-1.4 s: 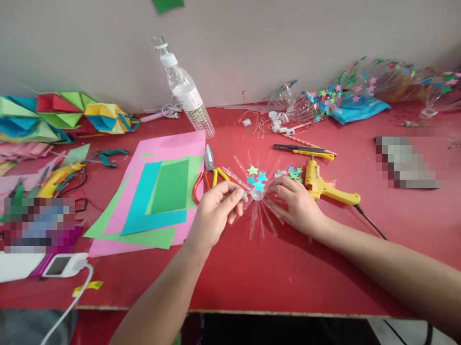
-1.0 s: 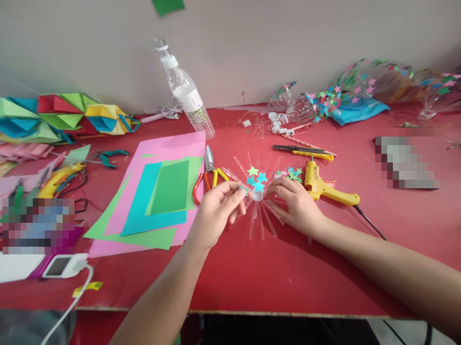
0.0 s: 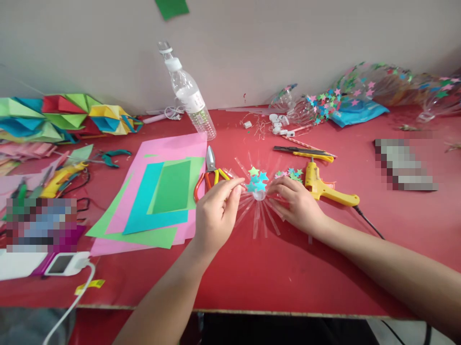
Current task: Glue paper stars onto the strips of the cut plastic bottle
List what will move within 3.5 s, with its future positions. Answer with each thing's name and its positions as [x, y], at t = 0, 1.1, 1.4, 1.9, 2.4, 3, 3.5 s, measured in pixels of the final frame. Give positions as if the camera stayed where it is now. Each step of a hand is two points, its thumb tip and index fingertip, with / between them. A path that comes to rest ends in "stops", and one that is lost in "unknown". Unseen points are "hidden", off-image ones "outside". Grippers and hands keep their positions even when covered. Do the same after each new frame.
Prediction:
clear plastic bottle top cut into strips: [259, 194] [258, 191] [258, 191] [259, 190] [254, 190] stops
blue paper star: [251, 188] [249, 188] [248, 187] [245, 186] [241, 183] [237, 182] [237, 182]
left hand: [238, 190]/[245, 182] [246, 194]/[253, 182] [246, 195]/[253, 191] [247, 197]/[250, 182] [229, 190]/[232, 172] [229, 186]/[228, 168] [205, 167]/[201, 169]
right hand: [272, 199]/[267, 197] [273, 198]/[268, 195] [272, 197]/[268, 195] [277, 198]/[269, 191] [292, 205]/[272, 192] [289, 202]/[276, 196] [289, 180]/[290, 185]

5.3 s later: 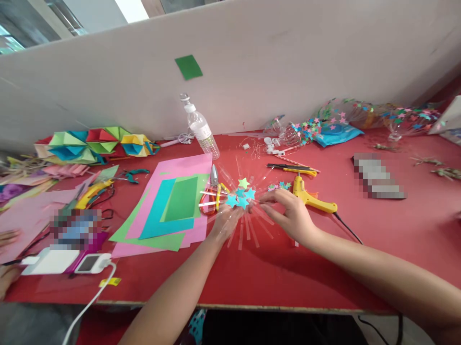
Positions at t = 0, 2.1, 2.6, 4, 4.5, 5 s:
clear plastic bottle top cut into strips: [243, 204] [249, 207] [250, 207] [251, 205] [254, 207] [253, 209]
blue paper star: [232, 200] [240, 194] [238, 190] [240, 189] [245, 192] [247, 193]
left hand: [253, 205]/[251, 206] [257, 209]/[252, 204] [259, 210]/[257, 208] [260, 210]/[258, 200] [262, 213]/[259, 206] unknown
right hand: [262, 203]/[260, 205] [268, 210]/[265, 214] [264, 214]/[259, 212] [264, 216]/[262, 212] [267, 208]/[264, 215] [267, 210]/[264, 216]

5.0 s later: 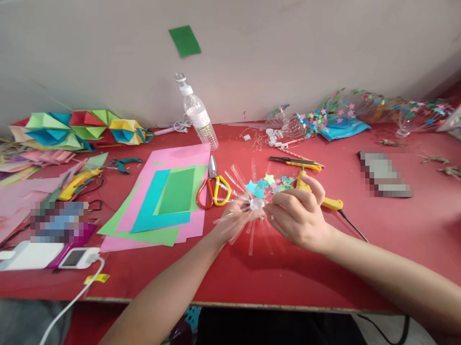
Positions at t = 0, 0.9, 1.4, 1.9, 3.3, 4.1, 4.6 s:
clear plastic bottle top cut into strips: [256, 204] [250, 197] [249, 199] [254, 203] [250, 201] stops
blue paper star: [251, 187] [241, 186] [253, 192] [260, 194] [250, 186] stops
right hand: [272, 206]/[268, 212] [281, 204]/[278, 207] [264, 219]/[259, 223] [275, 210]/[271, 223] [268, 215]/[260, 214] stops

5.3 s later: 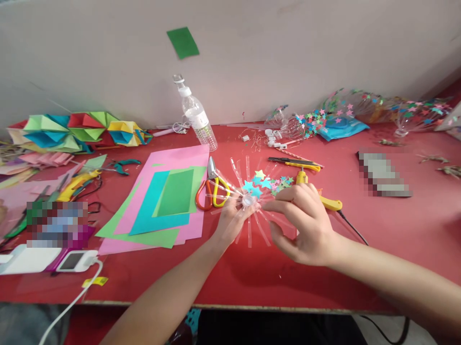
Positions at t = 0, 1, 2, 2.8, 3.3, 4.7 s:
clear plastic bottle top cut into strips: [248, 201] [249, 200] [248, 197] [250, 197] [254, 198] [257, 196]
blue paper star: [249, 187] [251, 187] [237, 180] [239, 176] [239, 184] [239, 180]
left hand: [260, 205]/[251, 196] [261, 206]/[253, 197] [255, 199]/[249, 193] [256, 206]/[251, 196] [212, 177]/[213, 172] [223, 177]/[222, 180]
right hand: [274, 219]/[265, 211] [269, 213]/[265, 208] [291, 185]/[282, 182] [271, 198]/[269, 204] [268, 208]/[262, 205] [293, 166]/[284, 168]

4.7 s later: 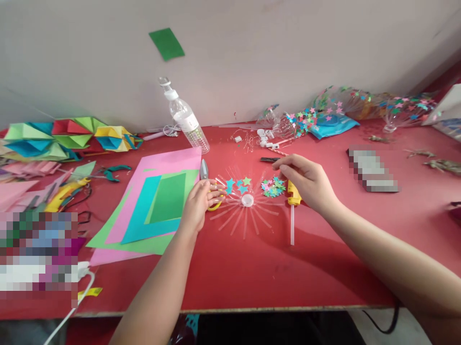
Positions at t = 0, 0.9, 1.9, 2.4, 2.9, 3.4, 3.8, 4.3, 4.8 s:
green paper star: hidden hidden hidden hidden hidden hidden hidden [248, 225] [242, 209]
left hand: [213, 181]/[214, 183] [218, 189]/[234, 192] [205, 176]/[234, 187] [210, 176]/[226, 191] [215, 181]/[213, 187] [201, 179]/[197, 181] [245, 230]/[248, 229] [248, 230]/[243, 232] [243, 216]/[240, 217]
right hand: [282, 168]/[273, 170] [268, 188]/[268, 188] [267, 190]/[264, 189] [271, 177]/[269, 175] [277, 192]/[279, 192] [279, 177]/[280, 184] [248, 218]/[262, 234] [256, 229]/[273, 240] [307, 196]/[303, 191]

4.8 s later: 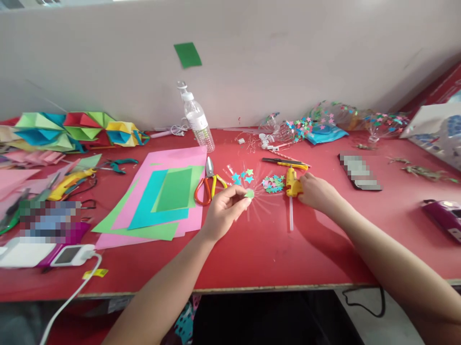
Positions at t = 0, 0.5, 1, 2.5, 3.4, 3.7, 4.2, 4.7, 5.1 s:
yellow hot glue gun: [297, 186] [287, 203] [285, 208] [284, 208] [282, 210] [294, 182] [294, 187] [286, 184] [286, 184]
green paper star: [250, 194] [240, 188] [243, 192] [243, 190] [243, 191] [235, 185] [242, 190] [249, 200] [263, 185]
left hand: [250, 199]/[247, 201] [243, 191]/[239, 194] [245, 195]/[244, 196] [245, 195]/[245, 196] [244, 199]/[248, 198] [235, 190]/[234, 195] [242, 194]/[242, 196] [247, 206]/[247, 204] [245, 192]/[246, 187]
right hand: [304, 192]/[300, 187] [273, 218]/[272, 212] [274, 219]/[279, 223] [272, 219]/[281, 222] [272, 217]/[285, 221] [290, 193]/[296, 190] [303, 191]/[297, 181] [257, 200]/[253, 200] [264, 182]/[267, 186]

